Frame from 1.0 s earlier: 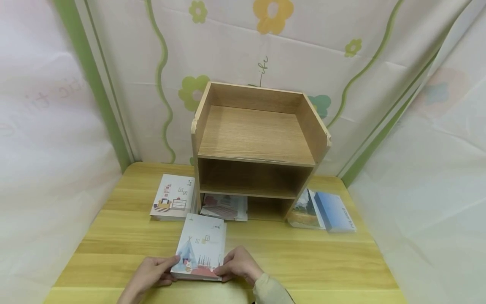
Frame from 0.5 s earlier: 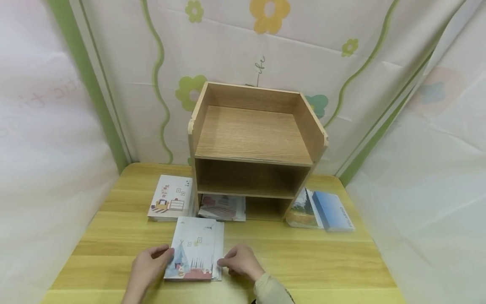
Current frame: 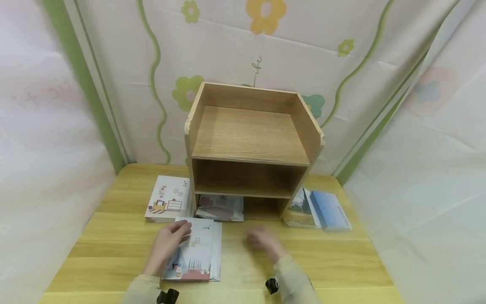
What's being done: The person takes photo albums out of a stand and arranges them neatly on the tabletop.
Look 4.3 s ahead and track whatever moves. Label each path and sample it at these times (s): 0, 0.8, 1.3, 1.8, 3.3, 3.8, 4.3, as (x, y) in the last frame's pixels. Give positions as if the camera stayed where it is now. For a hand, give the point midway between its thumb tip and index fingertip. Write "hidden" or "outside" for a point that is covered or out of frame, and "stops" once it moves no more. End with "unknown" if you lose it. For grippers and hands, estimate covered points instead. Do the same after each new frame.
left hand: (186, 225) (196, 216) (198, 215) (199, 214) (201, 209) stops
right hand: (246, 235) (248, 215) (246, 214) (243, 214) (240, 212) stops

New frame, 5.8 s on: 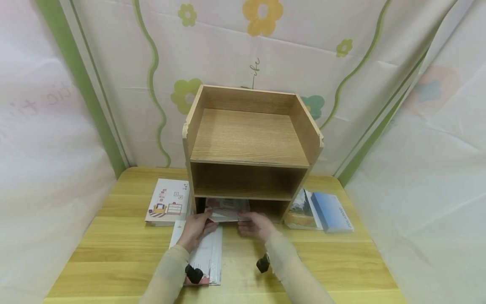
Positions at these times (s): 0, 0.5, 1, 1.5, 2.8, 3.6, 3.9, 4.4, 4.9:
stack of albums with pink room cover: (228, 209) (230, 211) (234, 213) (237, 216) (239, 222) (242, 231) (242, 233) (241, 236) (246, 243)
left hand: (210, 216) (214, 221) (217, 226) (219, 231) (223, 244) (227, 256) (226, 260) (224, 265) (230, 273)
right hand: (239, 217) (242, 222) (246, 227) (248, 233) (253, 245) (259, 259) (259, 264) (258, 268) (265, 274)

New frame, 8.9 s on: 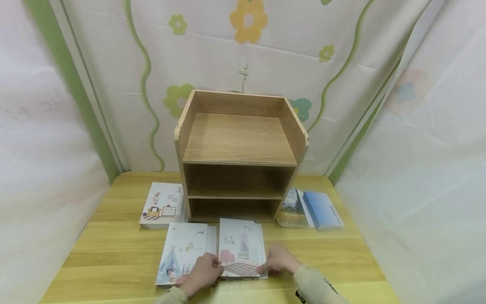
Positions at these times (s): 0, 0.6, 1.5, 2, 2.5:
left hand: (221, 274) (223, 273) (219, 255) (215, 244) (204, 237)
right hand: (263, 275) (263, 275) (264, 266) (270, 252) (282, 240)

